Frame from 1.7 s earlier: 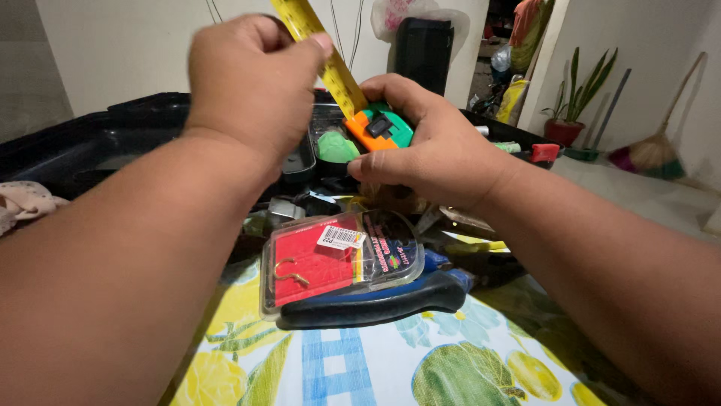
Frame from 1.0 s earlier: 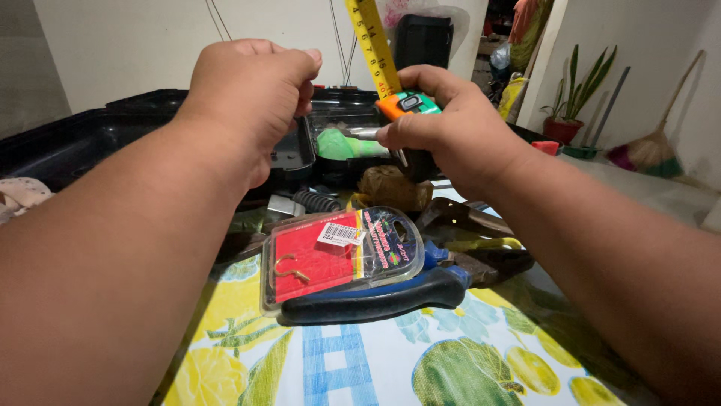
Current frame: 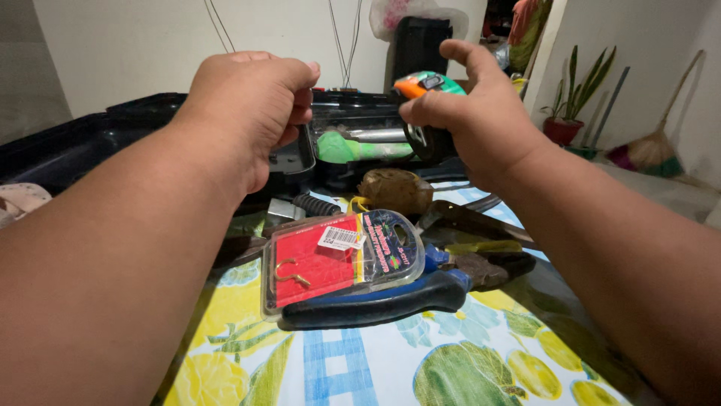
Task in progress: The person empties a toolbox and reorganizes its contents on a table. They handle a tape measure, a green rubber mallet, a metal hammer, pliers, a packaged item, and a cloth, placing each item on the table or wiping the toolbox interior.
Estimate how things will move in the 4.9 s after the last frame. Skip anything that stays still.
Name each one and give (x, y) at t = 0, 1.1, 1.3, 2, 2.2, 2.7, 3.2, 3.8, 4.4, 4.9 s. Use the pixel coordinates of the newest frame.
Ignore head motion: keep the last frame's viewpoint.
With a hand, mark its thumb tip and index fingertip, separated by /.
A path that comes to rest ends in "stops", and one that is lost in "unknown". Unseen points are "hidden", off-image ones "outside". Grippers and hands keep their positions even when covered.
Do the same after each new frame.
green and orange tape measure: (428, 101) (407, 106) (414, 84) (541, 175) (531, 187) (533, 218) (538, 222) (538, 222) hidden hidden
left hand: (317, 70)/(308, 85) (362, 119)/(336, 135) (362, 116)/(336, 134) (368, 150)/(353, 157) (371, 154)/(357, 161) (376, 162)/(361, 165) (378, 163)/(362, 169) (363, 165)/(350, 164) (357, 127)/(349, 128) (287, 112)/(276, 111)
right hand: (413, 111)/(441, 47) (382, 145)/(406, 64) (385, 121)/(407, 48) (507, 206)/(522, 155) (501, 218)/(516, 168) (493, 224)/(499, 192) (471, 172)/(501, 140) (362, 149)/(368, 116) (359, 181)/(363, 155) (359, 185)/(364, 160)

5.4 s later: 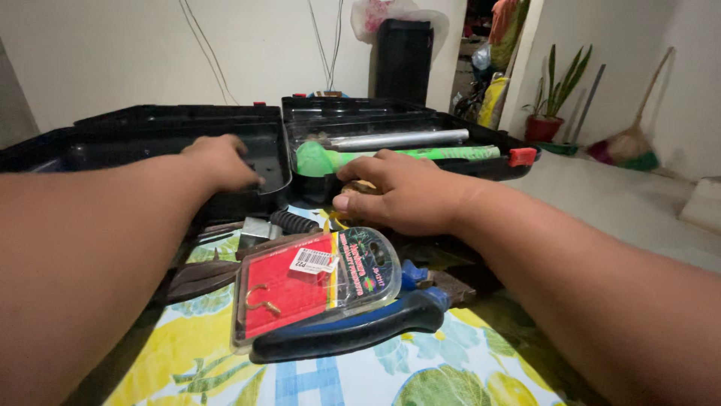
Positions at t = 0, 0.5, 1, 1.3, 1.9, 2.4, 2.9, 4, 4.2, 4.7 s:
left hand: (260, 184)/(239, 152) (265, 190)/(248, 149) (267, 189)/(260, 160) (268, 187)/(260, 156) (265, 188)/(250, 146) (272, 183)/(262, 148) (278, 182)/(262, 148) (264, 181)/(248, 172) (258, 180)/(239, 166) (235, 176)/(226, 164)

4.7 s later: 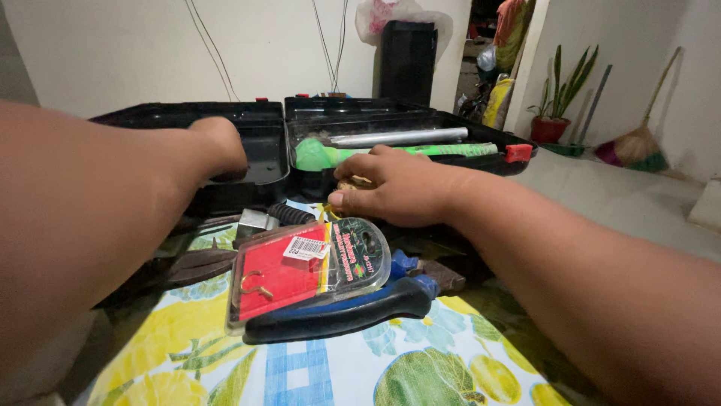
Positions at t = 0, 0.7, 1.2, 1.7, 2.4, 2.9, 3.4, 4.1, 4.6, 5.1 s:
red blister pack with brass hook: (309, 268) (309, 268) (309, 268) (309, 268) (309, 268) (309, 268) (309, 268) (309, 268) (294, 267) (319, 147)
small dark screw: hidden hidden (323, 118) (319, 131) (337, 159) (340, 146) hidden hidden hidden hidden
left hand: (236, 173)/(227, 162) (303, 114)/(309, 99) (319, 140)/(329, 116) (315, 150)/(322, 125) (327, 138)/(325, 106) (328, 122)/(320, 104) (283, 90)/(280, 87) (355, 222)/(345, 210) (363, 234)/(361, 225) (294, 70)/(318, 92)
right hand: (333, 205)/(339, 175) (334, 203)/(340, 175) (337, 203)/(343, 176) (336, 204)/(343, 170) (343, 163)/(339, 150) (358, 149)/(354, 140) (326, 179)/(325, 166) (357, 145)/(360, 145) (368, 140)/(371, 144) (373, 104)/(360, 131)

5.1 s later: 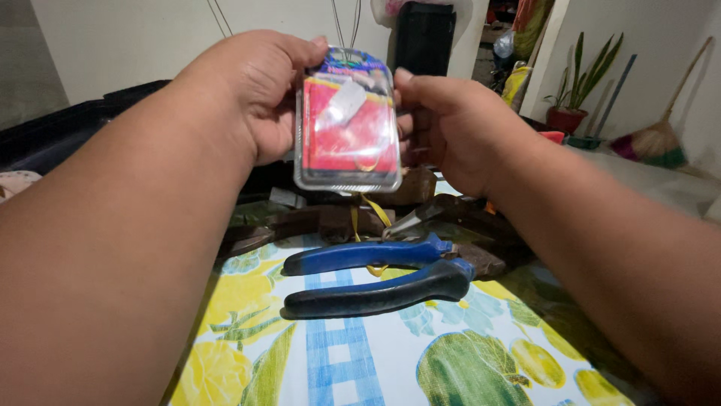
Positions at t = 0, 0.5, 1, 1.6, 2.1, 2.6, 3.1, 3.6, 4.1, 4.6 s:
red blister pack with brass hook: (347, 122) (353, 94) (346, 67) (366, 68) (366, 73) (364, 74) (365, 75) (365, 76) (356, 87) (355, 91)
left hand: (323, 39)/(346, 64) (296, 19)/(311, 33) (274, 11)/(284, 28) (307, 34)/(319, 45) (317, 47)/(326, 52) (316, 42)/(327, 54) (317, 42)/(330, 52) (317, 43)/(329, 53) (317, 43)/(331, 48) (314, 49)/(327, 52)
right hand: (404, 77)/(389, 106) (409, 82)/(392, 89) (418, 72)/(400, 82) (440, 56)/(424, 65) (442, 56)/(427, 67) (440, 57)/(426, 61) (438, 60)/(423, 66) (436, 68)/(420, 72) (424, 76)/(404, 85) (418, 82)/(402, 91)

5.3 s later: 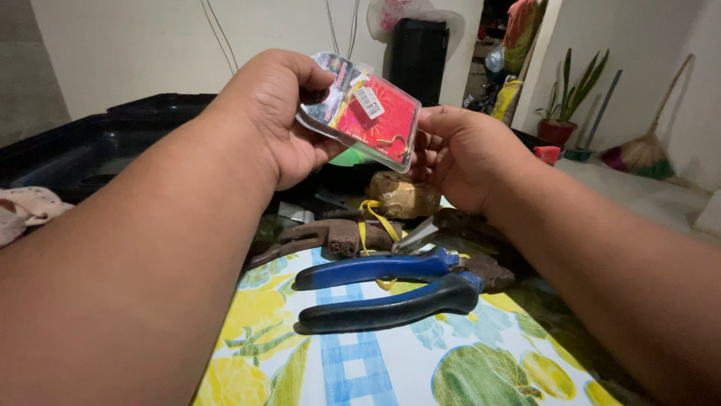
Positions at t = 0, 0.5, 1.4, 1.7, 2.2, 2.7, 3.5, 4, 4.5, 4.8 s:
left hand: (325, 74)/(337, 73) (318, 71)/(330, 77) (306, 66)/(322, 76) (304, 67)/(324, 73) (301, 69)/(321, 77) (311, 68)/(327, 76) (308, 68)/(326, 79) (302, 70)/(324, 75) (293, 63)/(320, 70) (293, 63)/(320, 70)
right hand: (424, 114)/(413, 118) (415, 113)/(404, 116) (408, 127)/(398, 117) (408, 125)/(398, 115) (409, 124)/(401, 114) (415, 113)/(404, 108) (415, 113)/(407, 108) (414, 115)/(406, 110) (415, 118)/(405, 113) (416, 118)/(406, 116)

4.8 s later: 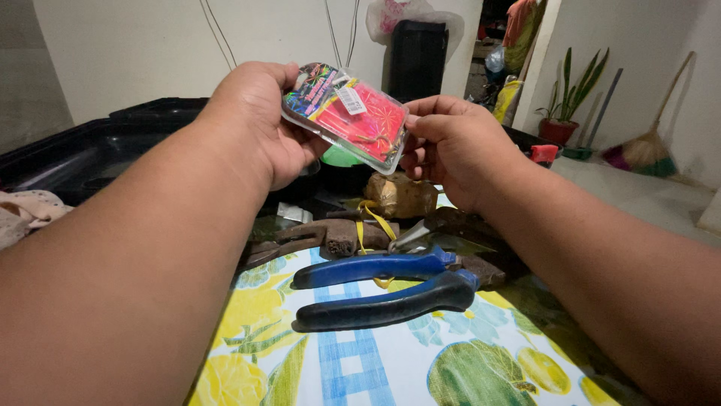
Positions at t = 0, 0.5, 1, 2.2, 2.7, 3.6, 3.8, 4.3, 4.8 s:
red blister pack with brass hook: (346, 116) (340, 117) (333, 144) (350, 236) (348, 248) (344, 258) stops
left hand: (290, 65)/(317, 72) (282, 53)/(306, 67) (297, 62)/(311, 77) (370, 159)/(374, 170) (359, 188)/(346, 199) (366, 197)/(357, 199) (365, 199)/(356, 199) (366, 199)/(359, 199) (360, 195)/(364, 198)
right hand: (413, 119)/(403, 117) (404, 126)/(397, 120) (391, 149)/(386, 149) (403, 115)/(382, 126) (392, 118)/(379, 136) (386, 119)/(374, 144) (385, 118)/(375, 145) (383, 122)/(374, 147) (379, 127)/(371, 151)

